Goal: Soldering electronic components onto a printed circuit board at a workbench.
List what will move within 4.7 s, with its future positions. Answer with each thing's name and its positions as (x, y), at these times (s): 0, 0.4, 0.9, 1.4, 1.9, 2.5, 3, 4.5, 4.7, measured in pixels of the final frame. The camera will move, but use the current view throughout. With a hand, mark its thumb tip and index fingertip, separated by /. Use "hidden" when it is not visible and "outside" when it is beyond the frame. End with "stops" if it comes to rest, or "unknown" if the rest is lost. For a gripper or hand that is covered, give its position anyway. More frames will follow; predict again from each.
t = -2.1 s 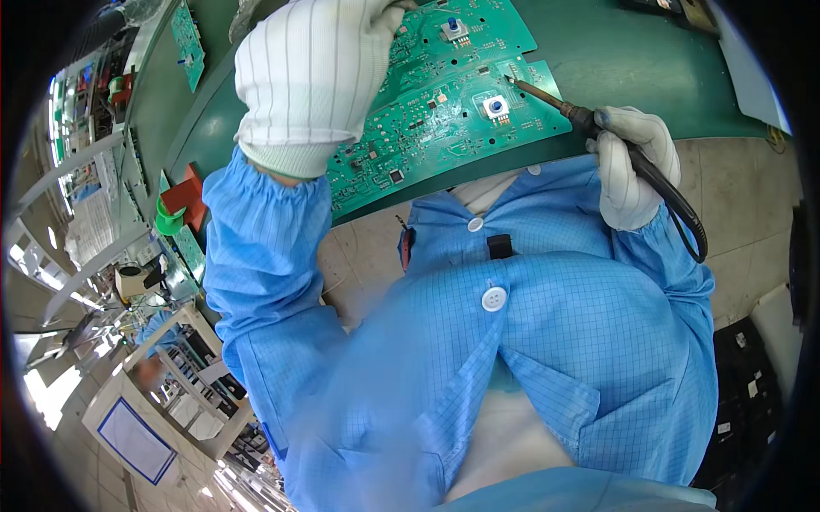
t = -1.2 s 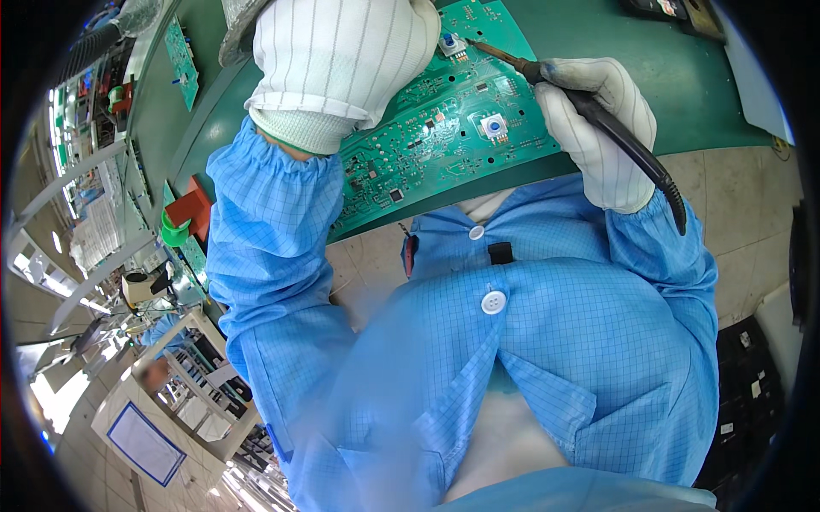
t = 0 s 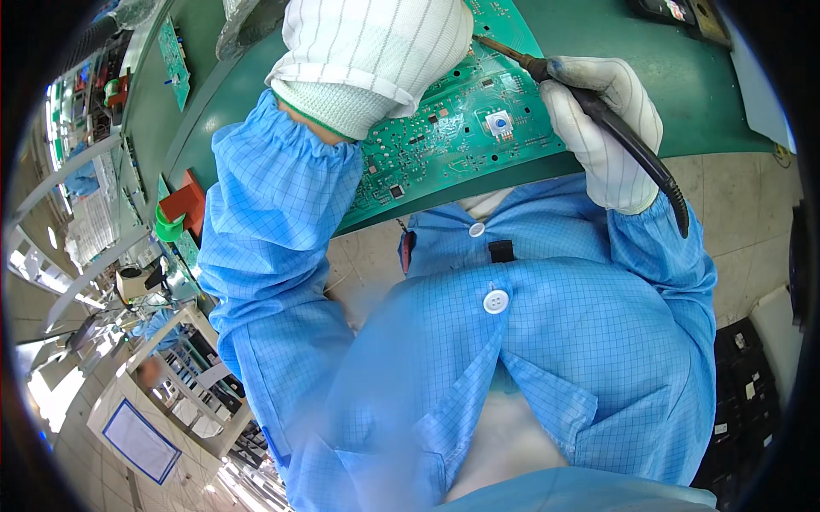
black-handled soldering iron: (577, 91) (577, 97) (571, 92) (545, 32) (451, 57) (449, 58) (456, 55) outside outside
thin solder wire: hidden hidden (437, 13) outside (376, 18) (392, 16) (404, 10) outside (384, 0)
left hand: outside (435, 0)/outside (456, 38)/(424, 25) (424, 7)/outside (364, 21)/(357, 24) (378, 21)/(379, 16) (390, 18)/(380, 14) (388, 7)/(374, 4) (382, 14)/(367, 18)
right hand: (549, 88)/(554, 63) (547, 100)/(553, 71) (539, 94)/(549, 72) (525, 31)/(524, 12) (434, 55)/(428, 42) (429, 52)/(417, 34) (434, 47)/(426, 31) outside outside

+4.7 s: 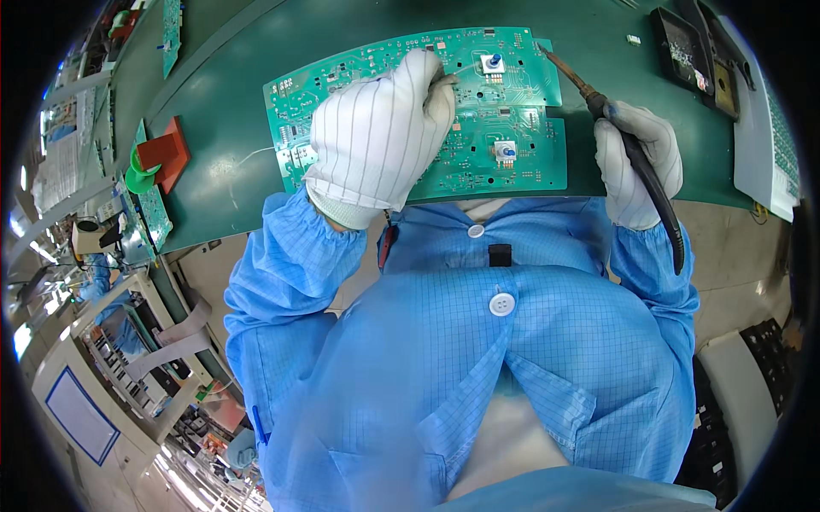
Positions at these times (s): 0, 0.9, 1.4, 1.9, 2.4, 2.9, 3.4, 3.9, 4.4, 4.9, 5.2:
green printed circuit board panel: (456, 115) (456, 115) (456, 115) (456, 115) (456, 115) (456, 115) (456, 115) (456, 115) (456, 115) (437, 226) (394, 252)
black-handled soldering iron: (620, 128) (628, 293) (622, 309) (618, 325) (610, 326) (607, 329) (603, 326) (603, 327) (607, 327) (660, 310) (647, 323)
thin solder wire: (456, 74) (454, 215) (457, 226) (454, 235) (460, 239) (461, 237) (464, 237) (466, 238) (472, 235) (448, 203) (458, 302)
left hand: (446, 91)/(428, 90) (433, 199)/(421, 186) (433, 221)/(419, 211) (427, 234)/(420, 223) (435, 242)/(424, 229) (436, 242)/(424, 232) (437, 238)/(425, 228) (443, 241)/(433, 228) (446, 233)/(439, 222) (401, 213)/(396, 188) (419, 308)/(432, 288)
right hand: (602, 127)/(608, 115) (612, 297)/(615, 282) (599, 332)/(607, 315) (592, 345)/(600, 334) (583, 346)/(588, 338) (582, 348)/(586, 339) (583, 346)/(582, 334) (586, 344)/(571, 334) (584, 343)/(577, 336) (643, 303)/(652, 294) (616, 322)/(651, 299)

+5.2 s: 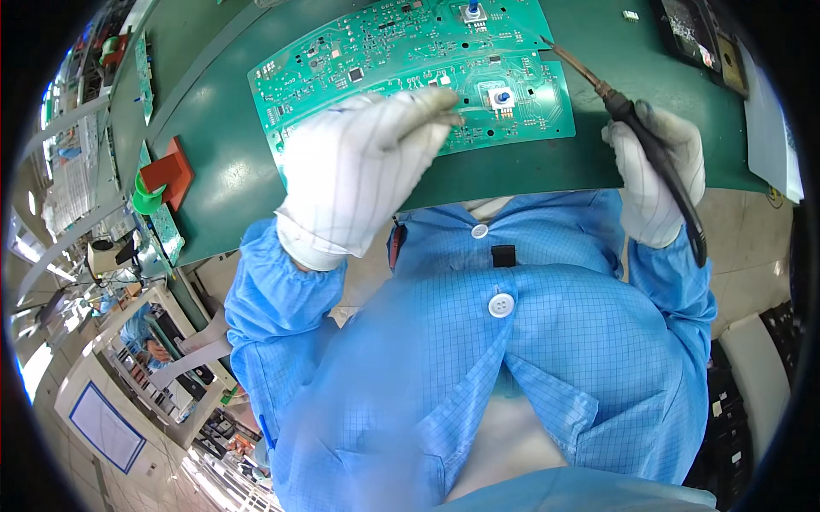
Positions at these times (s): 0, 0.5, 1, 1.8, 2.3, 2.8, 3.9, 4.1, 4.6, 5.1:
green printed circuit board panel: (410, 69) (410, 69) (410, 69) (404, 84) (460, 52) (452, 46) stops
black-handled soldering iron: (638, 128) (602, 114) (577, 104) (604, 105) (631, 172) (633, 172) (645, 177) (646, 177) (647, 180) (650, 183)
thin solder wire: (464, 110) (453, 48) (457, 45) (456, 34) (517, 29) (562, 26) (569, 47) (570, 47) (573, 57) (523, 44)
left hand: (433, 123)/(439, 101) (432, 55)/(416, 58) (443, 53)/(419, 67) (432, 51)/(423, 36) (487, 37)/(498, 22) (527, 23)/(512, 9) (548, 32)/(521, 15) (552, 35)/(529, 16) (552, 37)/(536, 22) (550, 101)/(493, 47)
right hand: (611, 133)/(633, 107) (574, 112)/(579, 91) (555, 103)/(554, 85) (582, 103)/(587, 83) (613, 159)/(619, 161) (611, 153)/(609, 160) (619, 170)/(619, 163) (618, 169)/(622, 160) (618, 165)/(634, 156) (624, 167)/(630, 169)

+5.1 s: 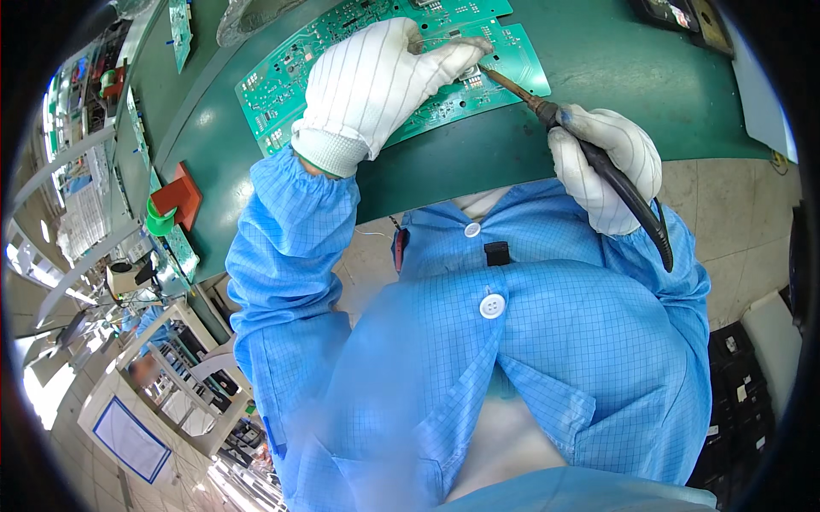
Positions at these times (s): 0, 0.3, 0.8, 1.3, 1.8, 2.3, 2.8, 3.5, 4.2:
black-handled soldering iron: (582, 141) (589, 142) (562, 184) (490, 190) (490, 194) (495, 200) (483, 191) (551, 209) (610, 137)
thin solder wire: (438, 41) (440, 44) (410, 76) (422, 80) (427, 86) (438, 85) (429, 36) (436, 50) (449, 103)
left hand: (471, 86)/(416, 51) (478, 76)/(413, 57) (391, 84)/(379, 84) (401, 86)/(387, 86) (404, 90)/(394, 85) (419, 95)/(408, 85) (442, 63)/(444, 51) (464, 83)/(423, 75) (426, 117)/(409, 123)
right hand: (555, 131)/(552, 130) (561, 133)/(574, 118) (537, 158)/(542, 156) (483, 161)/(468, 146) (477, 154)/(468, 148) (485, 163)/(475, 148) (480, 163)/(466, 155) (529, 171)/(526, 166) (596, 124)/(598, 122)

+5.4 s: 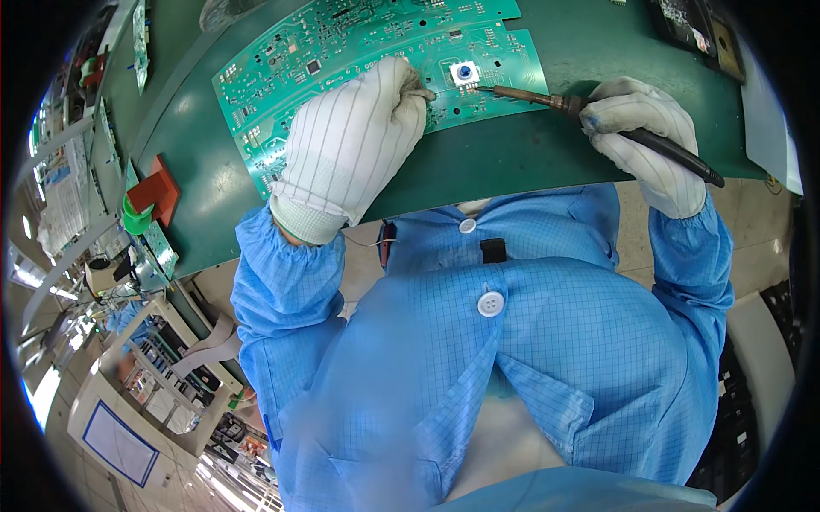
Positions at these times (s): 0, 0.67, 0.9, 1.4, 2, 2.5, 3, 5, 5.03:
black-handled soldering iron: (610, 120) (591, 126) (589, 129) (572, 133) (576, 135) (573, 140) (577, 141) (678, 63) (678, 61)
thin solder wire: (438, 92) (430, 96) (429, 95) (427, 94) (427, 95) (432, 95) (441, 93) (259, 42) (259, 43)
left hand: (412, 93)/(401, 89) (403, 94)/(397, 89) (401, 95)/(396, 89) (402, 97)/(395, 90) (400, 96)/(395, 92) (407, 98)/(401, 93) (421, 99)/(416, 89) (254, 54)/(251, 51) (253, 53)/(250, 50)
right hand: (600, 144)/(592, 119) (578, 148)/(576, 129) (571, 149)/(564, 129) (563, 154)/(551, 134) (562, 161)/(555, 138) (565, 162)/(553, 143) (566, 163)/(553, 144) (671, 77)/(675, 52) (671, 77)/(674, 52)

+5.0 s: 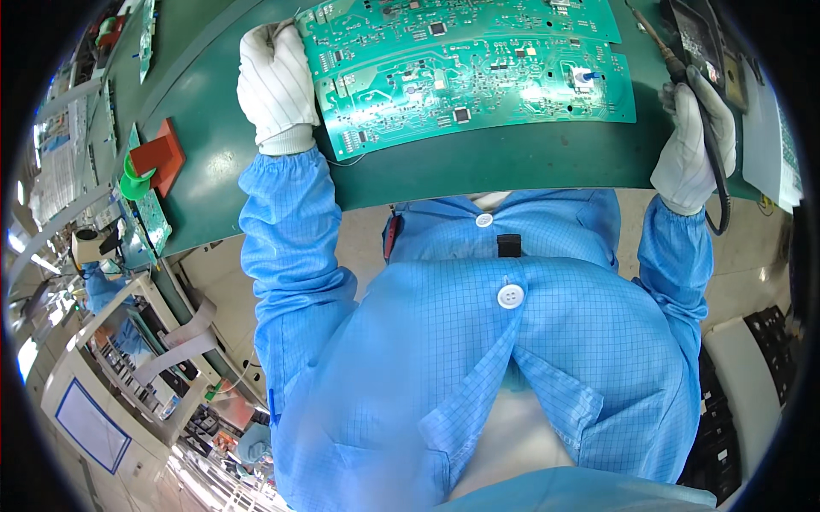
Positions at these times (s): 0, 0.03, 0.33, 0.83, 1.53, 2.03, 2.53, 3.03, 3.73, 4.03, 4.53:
green printed circuit board panel: (461, 46) (461, 46) (461, 46) (461, 46) (469, 49) (488, 72) (483, 78) (483, 80) (493, 80) (488, 85) (512, 125)
black-handled soldering iron: (684, 84) (684, 83) (686, 86) (684, 79) (694, 80) (709, 80) (703, 79) (730, 113) hidden hidden hidden
thin solder wire: (297, 17) (297, 17) (298, 20) (347, 165) (322, 119) (327, 133) (327, 141) (335, 145) (324, 142) (311, 167) (351, 107)
left hand: (291, 27)/(286, 25) (290, 26)/(286, 24) (290, 30)/(282, 30) (289, 36)/(282, 40) (320, 50)/(312, 37) (326, 64)/(307, 62) (319, 74)/(301, 60) (322, 70)/(301, 58) (314, 77)/(283, 77) (295, 105)/(256, 105) (314, 182)/(262, 176)
right hand: (677, 97)/(682, 75) (676, 97)/(681, 75) (680, 98)/(681, 77) (680, 101)/(684, 78) (691, 103)/(699, 83) (713, 102)/(709, 84) (704, 98)/(708, 86) (737, 121)/(734, 97) unknown

